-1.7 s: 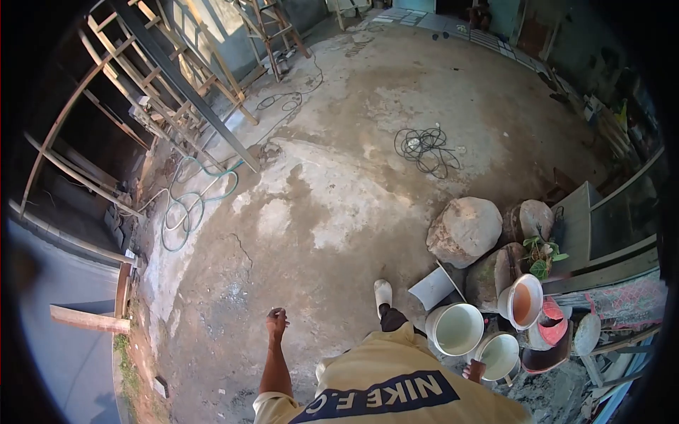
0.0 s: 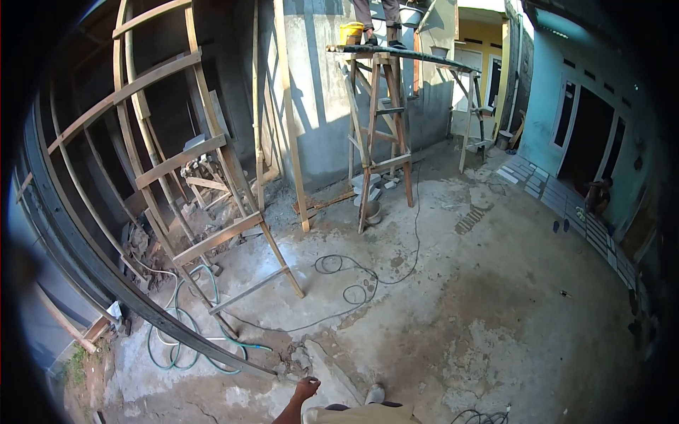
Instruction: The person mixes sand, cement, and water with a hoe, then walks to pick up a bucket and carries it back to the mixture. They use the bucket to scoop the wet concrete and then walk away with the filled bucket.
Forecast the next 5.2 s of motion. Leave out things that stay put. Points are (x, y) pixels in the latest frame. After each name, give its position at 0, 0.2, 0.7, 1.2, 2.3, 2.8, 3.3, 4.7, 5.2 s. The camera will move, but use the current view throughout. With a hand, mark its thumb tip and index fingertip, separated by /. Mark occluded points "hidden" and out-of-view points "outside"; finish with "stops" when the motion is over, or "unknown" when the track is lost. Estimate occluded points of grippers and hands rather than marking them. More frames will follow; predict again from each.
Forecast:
cement-stained bucket with wire handle: (370, 213) (370, 213) (370, 213) (370, 213) (370, 213) (396, 210) (460, 237) outside outside

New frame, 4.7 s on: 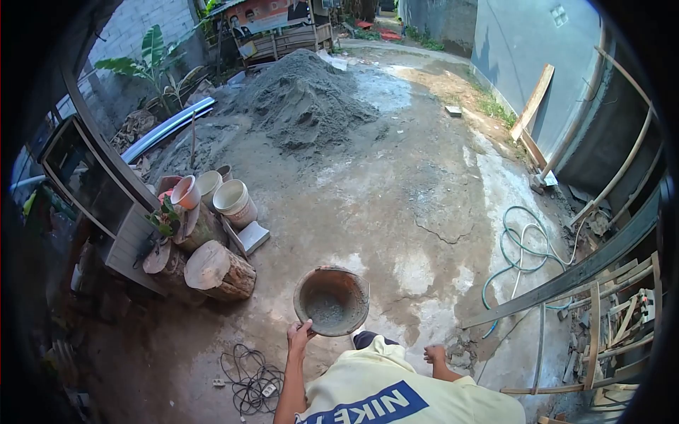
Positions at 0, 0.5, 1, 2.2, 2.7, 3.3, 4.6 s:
cement-stained bucket with wire handle: (331, 301) (347, 253) (374, 263) (364, 206) (342, 160) (336, 138) (225, 122)
left hand: (310, 322)/(310, 324) (317, 256)/(314, 259) (350, 250)/(347, 249) (348, 225)/(345, 231) (277, 186)/(276, 188) (269, 155)/(270, 158) (221, 119)/(223, 123)
right hand: (425, 347)/(424, 349) (389, 246)/(388, 249) (404, 298)/(403, 300) (390, 195)/(387, 199) (367, 152)/(365, 157) (344, 129)/(344, 133) (287, 126)/(291, 130)

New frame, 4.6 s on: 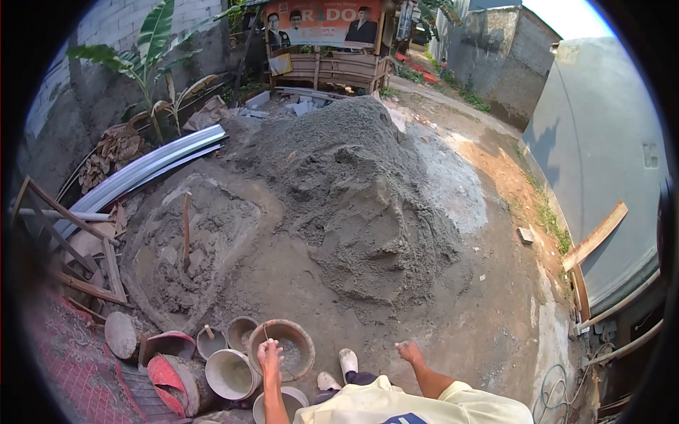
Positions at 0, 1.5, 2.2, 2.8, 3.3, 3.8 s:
cement-stained bucket with wire handle: (281, 351) (245, 281) stops
left hand: (271, 340)/(272, 341) (253, 262)/(256, 271) (246, 264)/(249, 269) (295, 269)/(299, 276) (287, 271)/(291, 277) (274, 273)/(278, 277)
right hand: (397, 346)/(400, 350) (338, 242)/(341, 246) (320, 207)/(322, 211) (292, 167)/(294, 170) (287, 171)/(289, 173) (298, 171)/(298, 173)

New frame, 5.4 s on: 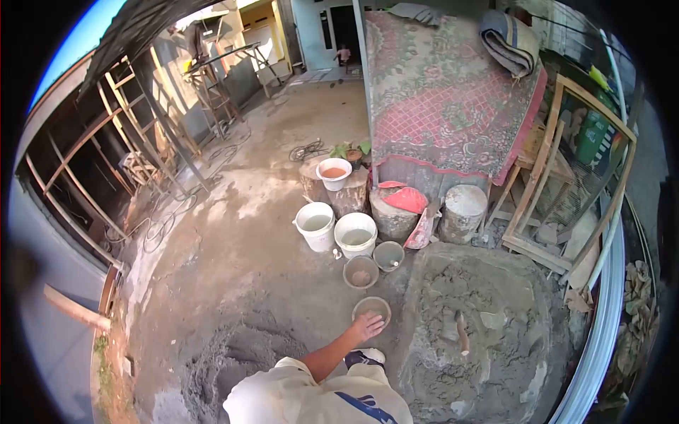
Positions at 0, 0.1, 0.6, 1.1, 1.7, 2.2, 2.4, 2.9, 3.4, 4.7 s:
left hand: (362, 321)/(368, 321) (349, 342)/(353, 339) (310, 377)/(311, 382) (348, 371)/(345, 375) (324, 419)/(322, 418) (415, 350)/(412, 351) (455, 345)/(449, 346) (464, 357)/(456, 359) (452, 387)/(445, 388) (483, 388)/(480, 391)
right hand: (441, 420)/(440, 423) (450, 414)/(450, 417) (460, 398)/(462, 399) (480, 394)/(484, 390) outside (474, 396)/(471, 397) (478, 356)/(474, 361) (458, 346)/(464, 347) (445, 350)/(446, 353) (460, 346)/(462, 347)

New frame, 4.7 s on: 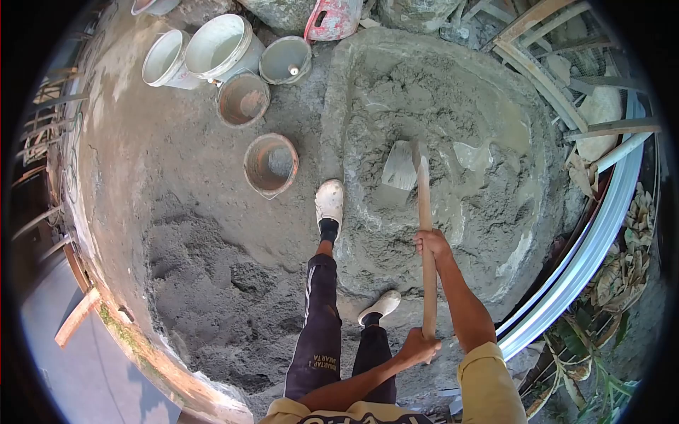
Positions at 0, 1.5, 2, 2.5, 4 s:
wooden-handled hoe: (426, 233) (394, 200) (293, 207) (299, 206) (425, 317)
left hand: (438, 344)/(433, 347) (397, 417)/(426, 356) (370, 325)/(361, 287) (386, 297)/(375, 287) (404, 364)/(392, 355)
right hand: (415, 236)/(419, 238) (363, 172)/(372, 170) (272, 203)/(277, 200) (302, 231)/(305, 226) (412, 302)/(413, 306)

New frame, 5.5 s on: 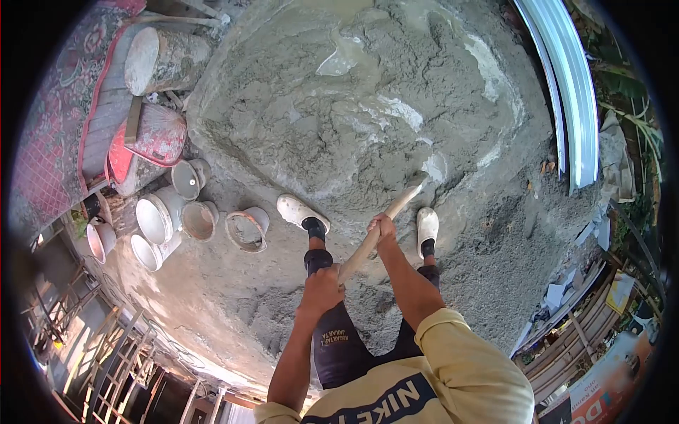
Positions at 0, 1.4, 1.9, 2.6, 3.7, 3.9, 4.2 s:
wooden-handled hoe: (380, 226) (411, 224) (414, 241) (239, 316) (264, 262) (310, 226) (344, 246)
left hand: (342, 287)/(339, 269) (384, 286)/(378, 275) (405, 320)/(391, 287) (262, 397)/(252, 372) (354, 325)/(345, 315) (379, 286)/(375, 281) (398, 266)/(401, 267)
right hand: (377, 215)/(379, 218) (404, 215)/(404, 219) (410, 216)/(414, 218) (241, 270)/(241, 267) (272, 254)/(276, 248) (337, 243)/(339, 230) (430, 245)/(429, 223)

